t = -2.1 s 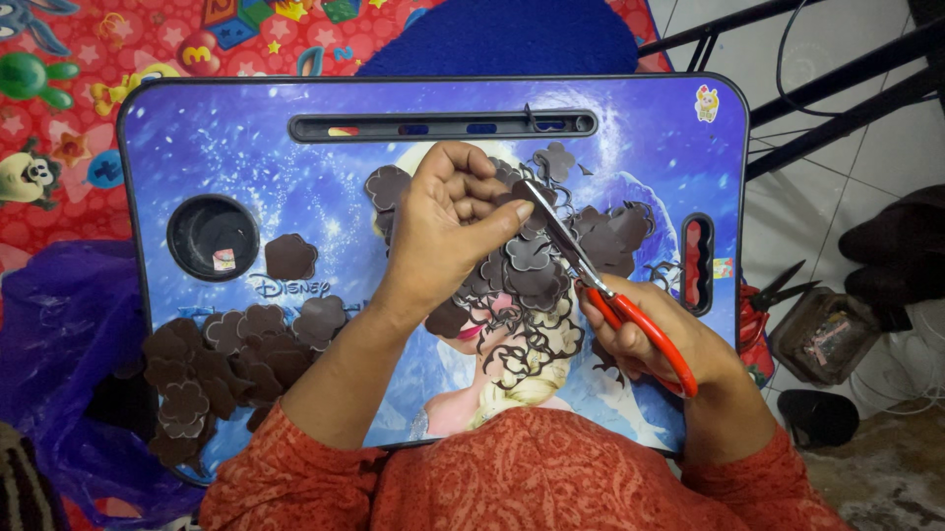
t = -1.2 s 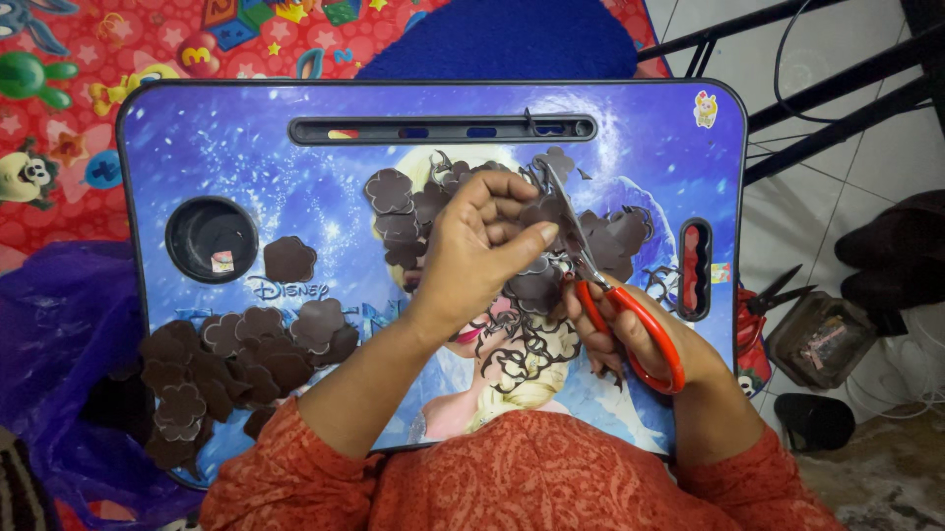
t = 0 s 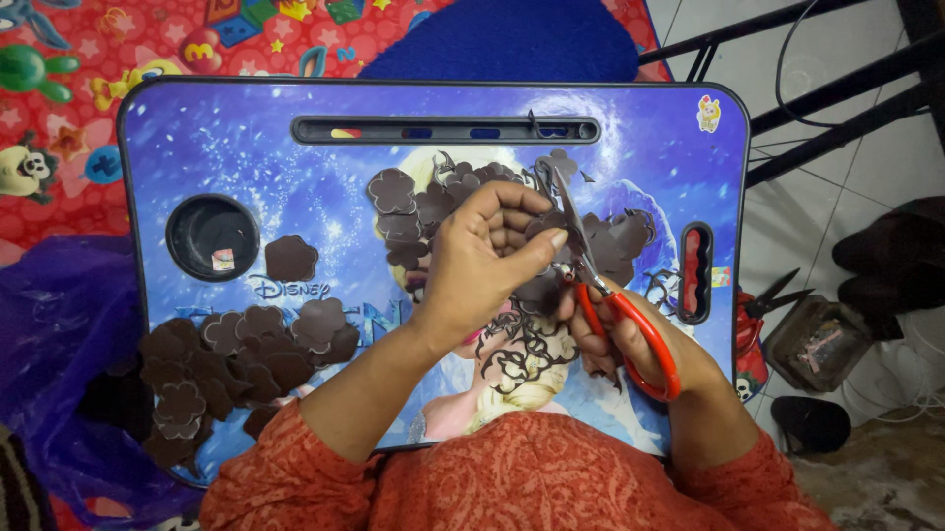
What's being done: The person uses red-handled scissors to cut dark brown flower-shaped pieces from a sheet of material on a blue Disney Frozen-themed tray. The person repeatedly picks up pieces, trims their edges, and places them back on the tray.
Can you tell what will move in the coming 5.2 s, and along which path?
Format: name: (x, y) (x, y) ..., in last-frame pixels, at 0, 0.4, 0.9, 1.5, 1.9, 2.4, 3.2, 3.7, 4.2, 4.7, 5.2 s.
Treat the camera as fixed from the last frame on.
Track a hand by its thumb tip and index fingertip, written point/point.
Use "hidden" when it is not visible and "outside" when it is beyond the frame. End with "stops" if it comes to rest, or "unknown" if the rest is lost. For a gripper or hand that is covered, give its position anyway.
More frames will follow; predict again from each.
dark brown flower piece: (548, 236) (547, 236) (545, 238) (538, 228) (530, 223) (536, 232) (527, 224) (519, 213) (532, 222) (532, 220) (524, 216)
left hand: (555, 239)/(544, 211) (552, 241)/(543, 212) (546, 240)/(537, 210) (536, 237)/(525, 202) (529, 224)/(512, 195) (545, 239)/(519, 202) (529, 229)/(507, 185) (523, 218)/(498, 176) (538, 226)/(513, 189) (536, 232)/(510, 181) (526, 220)/(501, 172)
right hand: (632, 323)/(567, 315) (638, 326)/(575, 322) (639, 326)/(590, 330) (646, 328)/(596, 330) (639, 329)/(591, 333) (633, 332)/(566, 321) (630, 330)/(589, 336) (626, 335)/(594, 338) (630, 326)/(575, 321) (632, 332)/(581, 330) (628, 335)/(592, 335)

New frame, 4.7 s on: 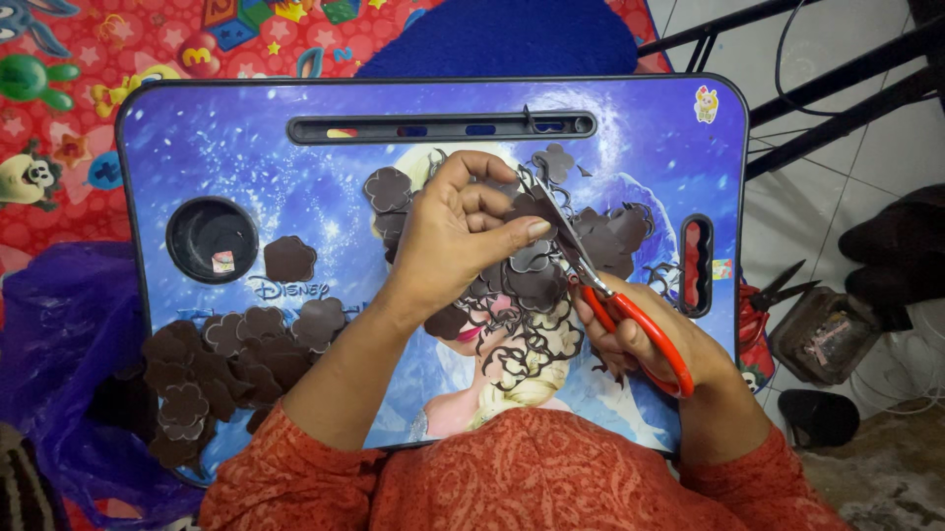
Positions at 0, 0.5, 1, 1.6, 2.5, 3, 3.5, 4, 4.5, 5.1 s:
red-handled scissors: (600, 289) (599, 291) (596, 286) (599, 275) (599, 281) (601, 284) (605, 285) (608, 280) (637, 236) (621, 242)
dark brown flower piece: (532, 217) (523, 213) (531, 209) (556, 220) (559, 234) (556, 240) (554, 241) (547, 244) (537, 211) hidden
left hand: (535, 229)/(509, 178) (526, 217)/(500, 170) (531, 211)/(510, 178) (546, 217)/(544, 213) (555, 233)/(546, 214) (550, 233)/(543, 215) (547, 235)/(537, 213) (541, 232)/(532, 217) (518, 200)/(516, 185) (542, 234)/(533, 213)
right hand: (633, 328)/(583, 326) (629, 332)/(594, 332) (626, 322)/(582, 322) (637, 312)/(570, 314) (635, 324)/(568, 312) (637, 329)/(578, 317) (639, 326)/(586, 319) (645, 317)/(594, 316) (680, 241)/(607, 277) (640, 254)/(591, 279)

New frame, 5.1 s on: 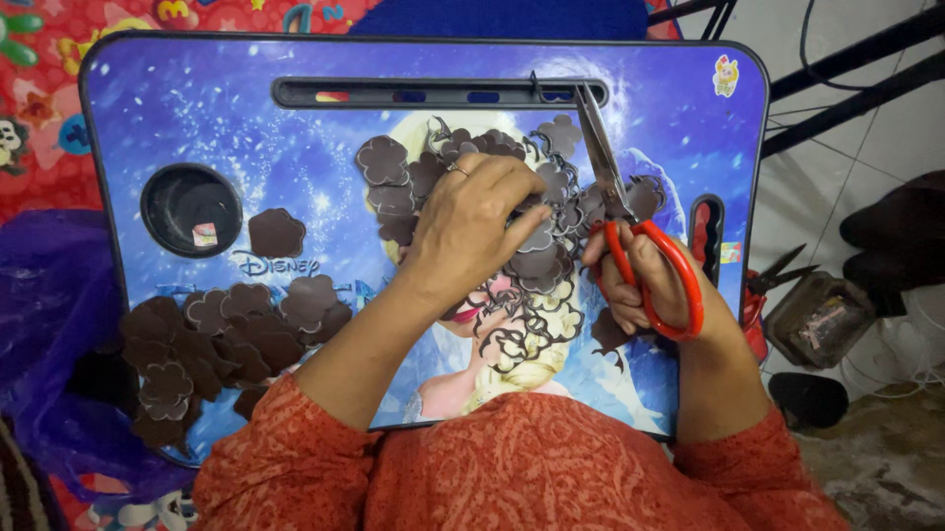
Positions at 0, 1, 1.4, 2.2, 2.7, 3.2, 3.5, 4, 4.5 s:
red-handled scissors: (625, 221) (643, 214) (662, 194) (654, 198) (646, 200) (640, 205) (637, 208) (632, 215) (630, 218)
brown flower cutout: hidden hidden (576, 219) (587, 325) stops
dark brown flower piece: hidden hidden (528, 202) (539, 150) hidden hidden hidden hidden hidden
left hand: (543, 211)/(534, 188) (564, 284)/(562, 262) (569, 207)/(574, 189) (539, 154)/(544, 133) (543, 231)/(528, 202) (537, 239)/(531, 222) (510, 267)/(518, 225) (529, 234)/(531, 215) (527, 209)/(530, 186)
right hand: (645, 234)/(592, 259) (613, 239)/(621, 238) (640, 218)/(631, 229) (633, 227)/(637, 232) (627, 232)/(629, 231) (618, 237)/(623, 233) (616, 242)/(623, 232) (612, 252)/(619, 237) (607, 254)/(615, 237)

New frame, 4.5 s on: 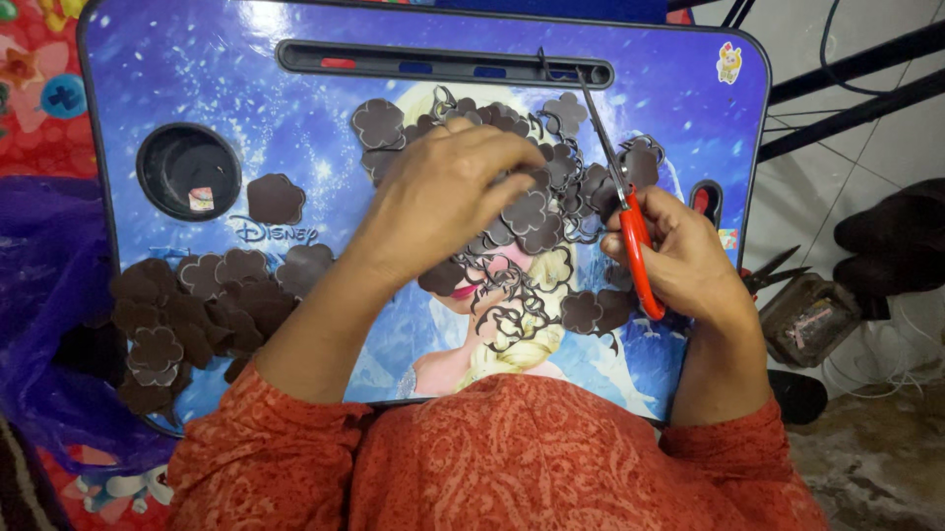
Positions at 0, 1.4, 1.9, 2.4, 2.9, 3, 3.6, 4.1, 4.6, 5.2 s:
red-handled scissors: (628, 207) (611, 239) (612, 244) stops
left hand: (527, 192)/(532, 169) (563, 170)/(554, 128) (566, 181)/(571, 130) (569, 183)/(570, 134) (569, 186)/(573, 136) (568, 184)/(571, 135) (559, 173)/(544, 124) (565, 178)/(555, 142) stops
right hand: (603, 242)/(612, 225) (607, 292)/(566, 239) (615, 296)/(570, 248) (620, 294)/(578, 262) (627, 302)/(588, 275) (629, 302)/(589, 275) (624, 297)/(593, 272) (616, 302)/(571, 248) (622, 298)/(580, 260) (626, 303)/(590, 271)

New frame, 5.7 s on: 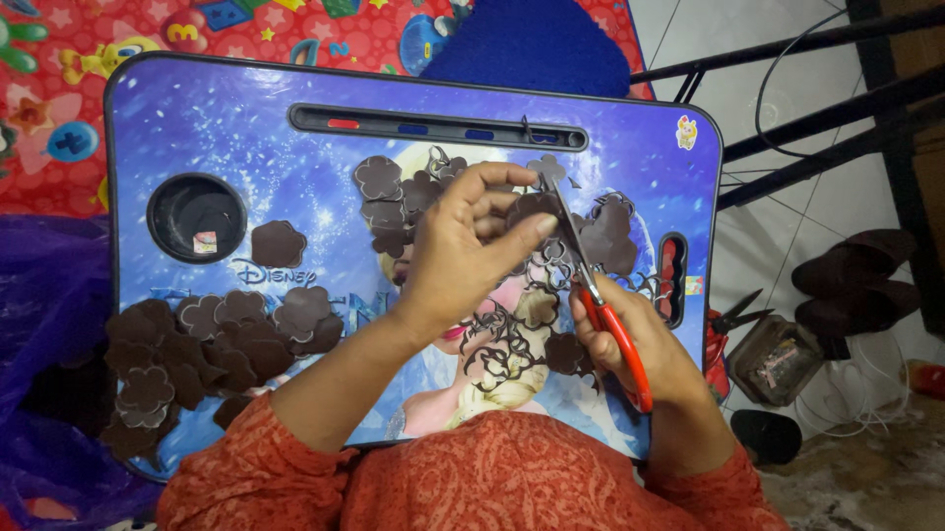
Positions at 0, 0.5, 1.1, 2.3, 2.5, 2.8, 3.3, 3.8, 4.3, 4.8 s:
dark brown flower piece: (534, 217) (541, 222) (540, 225) (532, 215) (534, 217) (552, 234) (563, 242) (555, 245) (554, 252) (545, 253)
left hand: (546, 228)/(534, 182) (554, 239)/(539, 197) (553, 242)/(541, 197) (533, 221)/(520, 183) (537, 224)/(526, 181) (553, 242)/(535, 190) (558, 242)/(547, 224) (552, 243)/(547, 216) (555, 252)/(550, 222) (545, 248)/(543, 219)
right hand: (597, 342)/(575, 318) (598, 343)/(556, 301) (597, 349)/(562, 308) (591, 346)/(589, 331) (591, 345)/(569, 320) (608, 342)/(553, 312) (607, 343)/(555, 313) (616, 341)/(549, 317) (629, 344)/(550, 327) (633, 345)/(560, 332)

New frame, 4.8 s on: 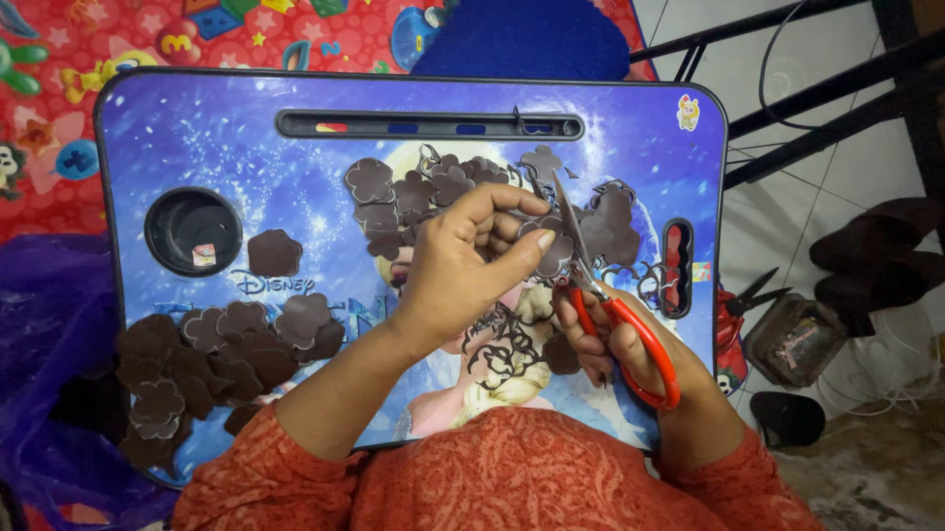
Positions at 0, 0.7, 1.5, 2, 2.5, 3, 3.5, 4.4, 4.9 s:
dark brown flower piece: (545, 245) (526, 244) (515, 241) (512, 235) (509, 227) (517, 216) (529, 223) (527, 214) (539, 226)
left hand: (545, 240)/(541, 210) (524, 231)/(524, 212) (530, 245)/(503, 209) (525, 241)/(500, 204) (518, 234)/(494, 199) (526, 232)/(499, 183) (540, 240)/(516, 189) (528, 229)/(509, 183) (541, 237)/(529, 199)
right hand: (636, 337)/(565, 324) (634, 338)/(575, 337) (613, 332)/(544, 324) (619, 334)/(558, 334) (626, 338)/(562, 339) (619, 334)/(564, 334) (616, 340)/(559, 318) (609, 340)/(576, 330) (618, 331)/(559, 318)

